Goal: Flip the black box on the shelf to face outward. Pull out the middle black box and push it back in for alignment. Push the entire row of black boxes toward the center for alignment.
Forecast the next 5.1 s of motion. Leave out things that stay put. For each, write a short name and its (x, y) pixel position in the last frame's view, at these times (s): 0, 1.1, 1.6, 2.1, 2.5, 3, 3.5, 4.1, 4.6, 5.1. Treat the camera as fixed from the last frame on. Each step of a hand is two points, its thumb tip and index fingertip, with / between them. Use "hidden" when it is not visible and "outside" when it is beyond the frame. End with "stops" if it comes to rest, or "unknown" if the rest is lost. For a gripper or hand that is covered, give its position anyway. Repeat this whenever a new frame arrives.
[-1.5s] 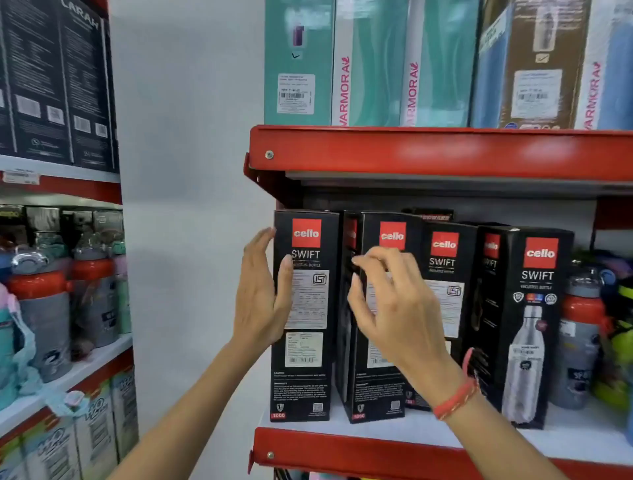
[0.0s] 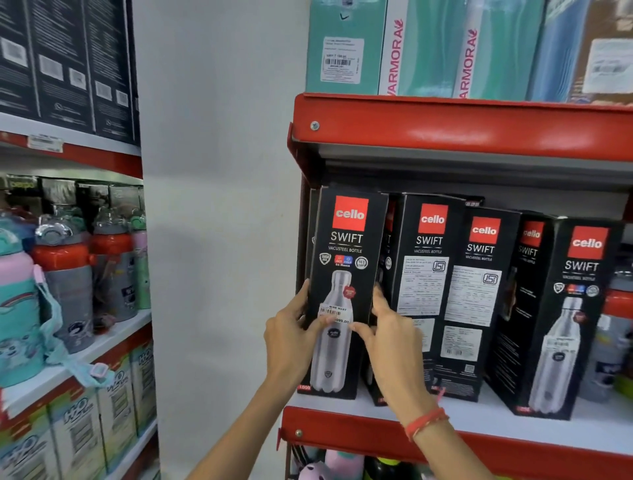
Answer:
black Cello Swift bottle box: (419, 295) (449, 305) (429, 295) (413, 296) (416, 298) stops
smaller black Cello Swift bottle box: (473, 304) (473, 304) (473, 304) (473, 304) (473, 304) (472, 296) (495, 302) (498, 302) (480, 302) (493, 304)
left hand: (333, 316)/(309, 277) (451, 313)/(420, 265) (432, 309)/(391, 251) (407, 307)/(371, 259) (410, 306)/(371, 259) (425, 298)/(423, 259) (474, 302)/(456, 267) (529, 335)/(478, 270) (483, 322)/(451, 275) (482, 306)/(463, 271)
right hand: (350, 320)/(374, 276) (463, 338)/(511, 253) (449, 301)/(444, 251) (435, 292)/(450, 247) (444, 286)/(455, 248) (447, 290)/(504, 267) (474, 298)/(551, 255) (529, 293)/(524, 244) (496, 287)/(518, 251) (517, 260)/(546, 225)

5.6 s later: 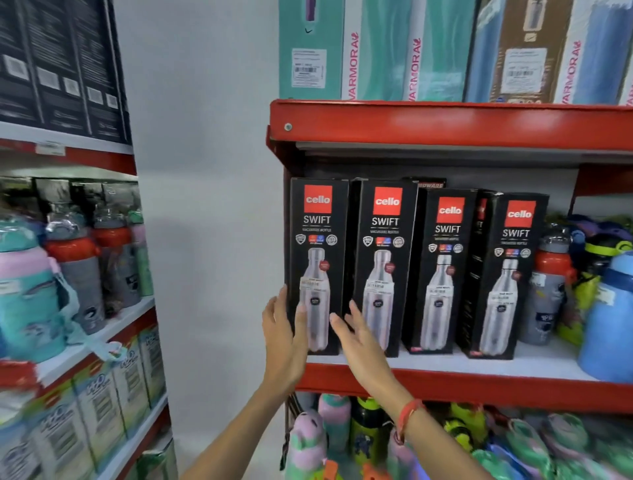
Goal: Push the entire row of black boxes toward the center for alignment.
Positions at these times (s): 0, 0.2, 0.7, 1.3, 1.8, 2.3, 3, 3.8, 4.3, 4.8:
smaller black Cello Swift bottle box: (442, 271) (442, 271) (442, 271) (442, 271) (442, 271) (442, 271) (442, 271) (442, 271) (442, 273) (457, 283)
left hand: (302, 304)/(288, 284) (283, 302)/(287, 286) (262, 316)/(283, 297) (361, 324)/(351, 302) (371, 308)/(360, 309) (374, 312)/(359, 309) (367, 296)/(354, 299) (339, 318)/(355, 323) (438, 302)/(416, 299) (452, 320)/(416, 322)
right hand: (331, 314)/(347, 297) (329, 303)/(343, 288) (326, 324)/(344, 303) (389, 314)/(394, 301) (399, 303)/(404, 295) (396, 308)/(398, 305) (394, 305)/(403, 297) (435, 309)/(413, 312) (468, 305)/(463, 300) (495, 328)/(475, 311)

